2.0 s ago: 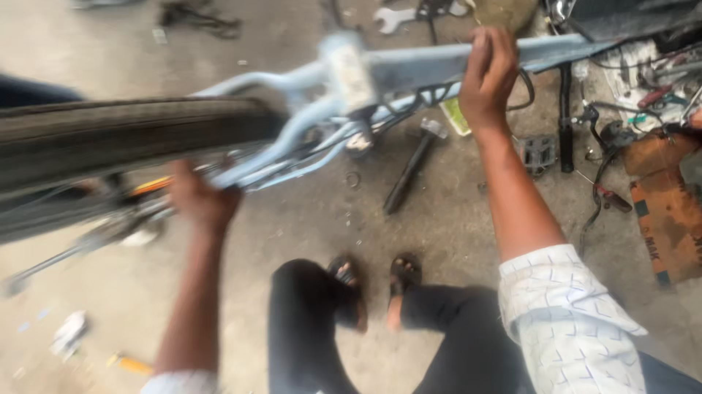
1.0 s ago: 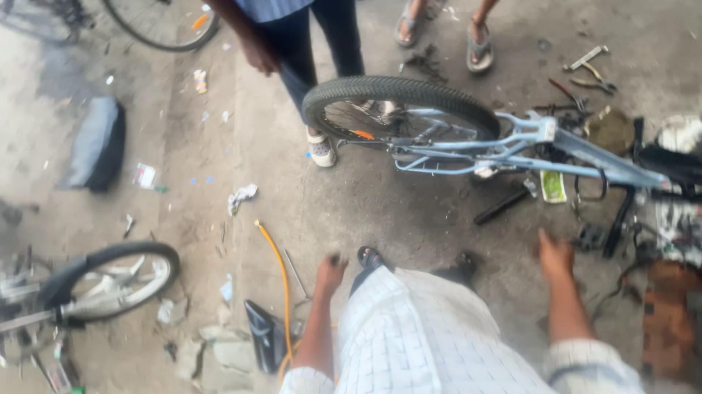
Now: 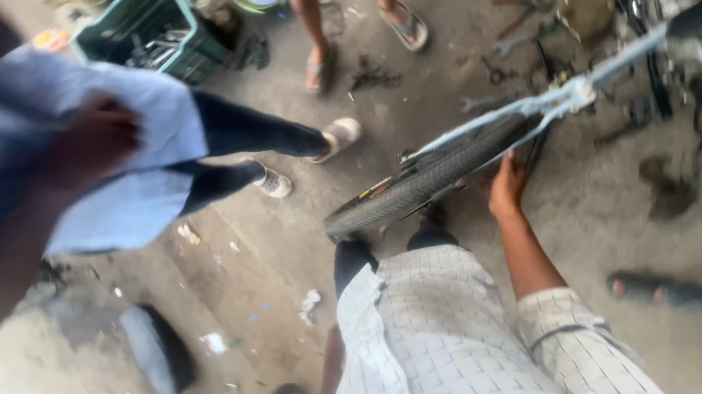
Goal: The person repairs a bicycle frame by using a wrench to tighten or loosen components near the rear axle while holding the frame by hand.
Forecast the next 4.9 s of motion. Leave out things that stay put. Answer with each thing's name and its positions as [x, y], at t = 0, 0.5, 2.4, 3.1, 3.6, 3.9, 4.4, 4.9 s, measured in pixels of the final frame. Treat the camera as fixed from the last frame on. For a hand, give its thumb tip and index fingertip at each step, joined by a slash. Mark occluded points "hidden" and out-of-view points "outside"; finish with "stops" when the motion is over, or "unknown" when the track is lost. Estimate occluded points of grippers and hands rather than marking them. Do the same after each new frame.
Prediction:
light blue bicycle: [598, 79] [551, 100] [520, 142] [520, 142] [531, 169] [539, 163] stops
large silver open-ended wrench: [524, 38] [524, 38] [524, 38] [473, 81] [430, 117] [418, 123] [454, 92] [489, 141]
left hand: [325, 285]/[323, 291] [249, 207]/[252, 203] [508, 20]/[512, 24] [532, 52]/[543, 64] [586, 126]/[592, 134] [587, 118]/[592, 123] stops
right hand: [511, 137]/[506, 140] [448, 159]/[511, 168] [468, 48]/[474, 52] [526, 43]/[528, 51] [414, 125]/[418, 128] [395, 110]/[391, 124] [457, 102]/[464, 113] [492, 145]/[496, 152]

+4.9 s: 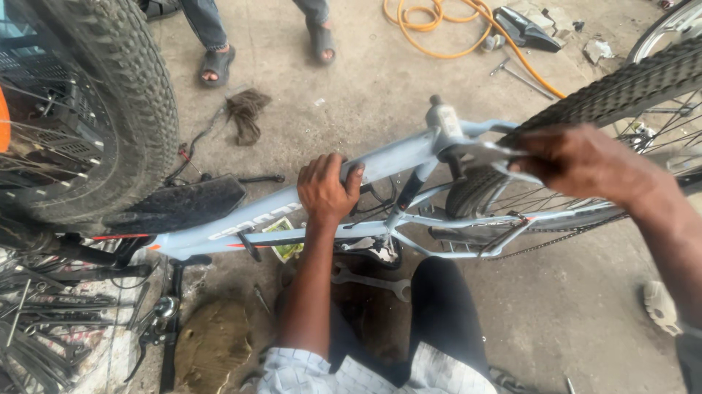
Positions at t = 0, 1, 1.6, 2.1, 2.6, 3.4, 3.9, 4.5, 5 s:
large silver open-ended wrench: [537, 164] [535, 140] [538, 146] [534, 141] [527, 144] [540, 168] [523, 223] [520, 170] [364, 263]
left hand: [363, 164]/[343, 164] [366, 160]/[348, 164] [364, 165]/[345, 169] [362, 167]/[345, 169] [361, 167]/[346, 171] [357, 172]/[342, 168] [341, 177]/[325, 173] [274, 180]/[268, 183] [276, 178]/[268, 182]
right hand: [518, 166]/[507, 159] [526, 142]/[541, 133] [539, 155]/[557, 145] [530, 151]/[544, 133] [523, 154]/[530, 133] [565, 170]/[594, 181] [525, 220]/[528, 210] [510, 173]/[523, 178] [391, 221]/[372, 226]

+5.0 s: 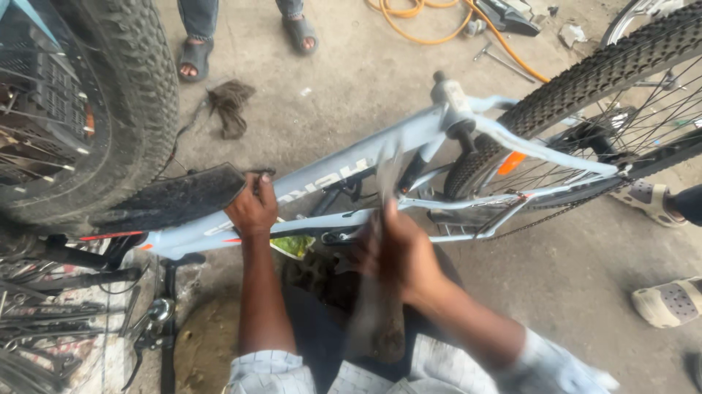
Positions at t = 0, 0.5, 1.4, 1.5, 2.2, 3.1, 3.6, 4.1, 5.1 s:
large silver open-ended wrench: [382, 246] [560, 129] [507, 170] [450, 192] [526, 197] [376, 199] [470, 307] [473, 295] [473, 295]
left hand: [269, 169]/[261, 174] [266, 169]/[261, 176] [265, 169]/[260, 177] [266, 170]/[261, 177] [363, 176]/[344, 167] [352, 136]/[361, 149] [376, 172]/[364, 160] [378, 167]/[356, 155] [380, 166]/[358, 156]
right hand: [395, 206]/[376, 212] [528, 131]/[545, 132] [485, 167]/[497, 178] [444, 164]/[437, 171] [502, 197]/[504, 201] [418, 176]/[392, 181] [449, 276]/[458, 278] [443, 129]/[467, 135] [454, 133]/[467, 135]

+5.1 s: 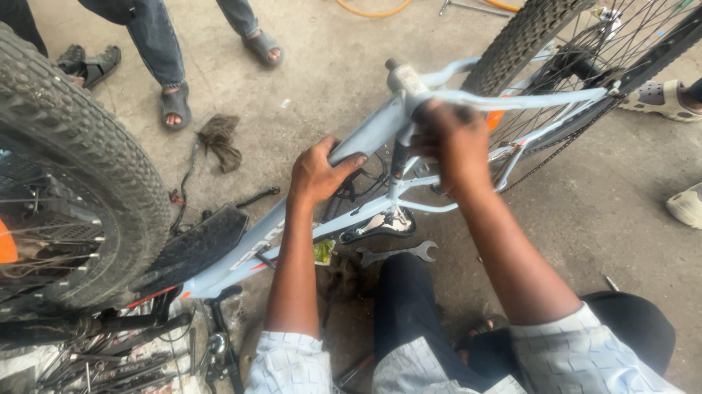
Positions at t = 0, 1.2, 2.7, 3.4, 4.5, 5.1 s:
right hand: [424, 110]/[438, 107] [433, 99]/[432, 107] [423, 106]/[440, 103] [425, 113]/[440, 104] [429, 104]/[438, 109] [417, 110]/[432, 99]

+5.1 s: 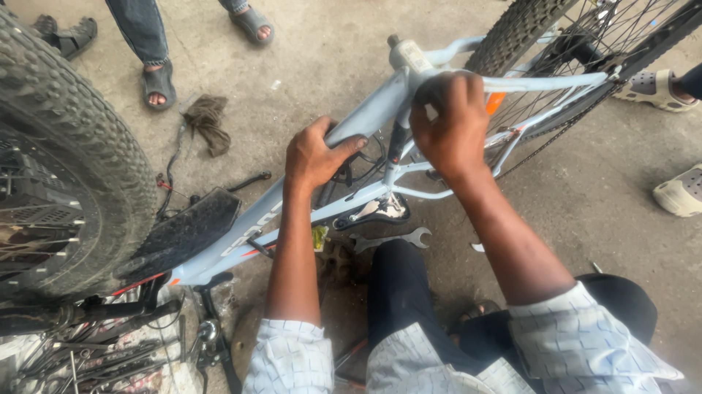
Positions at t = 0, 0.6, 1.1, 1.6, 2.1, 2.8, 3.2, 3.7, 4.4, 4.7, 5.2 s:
light blue bicycle: [380, 109] [378, 110] [379, 110] [377, 111] [377, 111] [373, 112] [374, 111] [377, 110] [359, 117] [358, 115] [376, 111]
dark round bottom bracket cup: [433, 90] [432, 91] [433, 90] [433, 91] [432, 90] [433, 91] [433, 91] [433, 93] [427, 90] [427, 92] [450, 114]
left hand: [367, 144]/[342, 138] [365, 143]/[341, 138] [365, 144]/[340, 138] [366, 144]/[340, 137] [365, 143]/[340, 139] [364, 143]/[339, 140] [364, 142]/[339, 141] [366, 142]/[340, 136] [353, 145]/[326, 139] [355, 144]/[328, 141] [366, 142]/[336, 141]
right hand: [418, 92]/[434, 80] [422, 98]/[446, 82] [421, 100]/[433, 87] [418, 96]/[445, 78] [417, 94]/[433, 79] [419, 101]/[438, 83] [422, 101]/[435, 90] [421, 99]/[441, 78] [409, 112]/[429, 86] [411, 104]/[436, 74] [435, 113]/[450, 98]

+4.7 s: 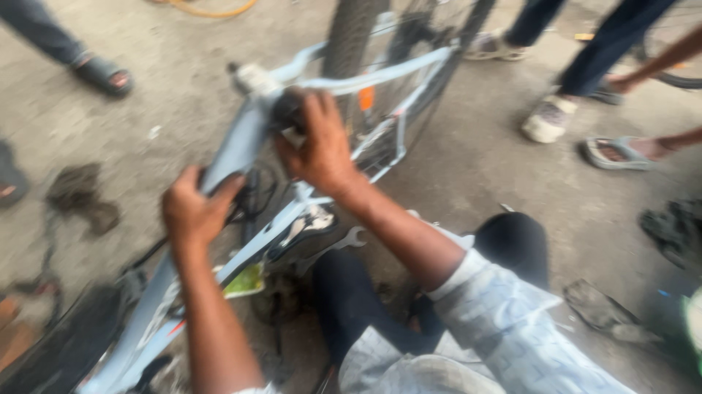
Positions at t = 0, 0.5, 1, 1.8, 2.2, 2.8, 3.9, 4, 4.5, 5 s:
dark round bottom bracket cup: [288, 109] [318, 124] [335, 135] [339, 146] [354, 170] hidden [436, 190] [407, 192] [405, 195] [417, 185]
dark flat lockring spanner: hidden hidden hidden hidden hidden [330, 296] [286, 312] [300, 298] [359, 257] [341, 220]
left hand: [243, 177]/[216, 181] [252, 172]/[223, 179] [251, 171]/[222, 179] [247, 170]/[219, 179] [237, 165]/[203, 164] [348, 339]/[340, 337] [288, 323]/[273, 306] [296, 316]/[282, 290] [341, 265]/[345, 263] [318, 247]/[313, 238]
right hand: [279, 125]/[289, 91] [305, 126]/[311, 109] [312, 138]/[327, 118] [329, 155]/[345, 133] [365, 181]/[360, 153] [495, 195]/[486, 187] [451, 199]/[440, 184] [419, 199]/[409, 187] [416, 195]/[408, 186] [428, 191]/[427, 174]

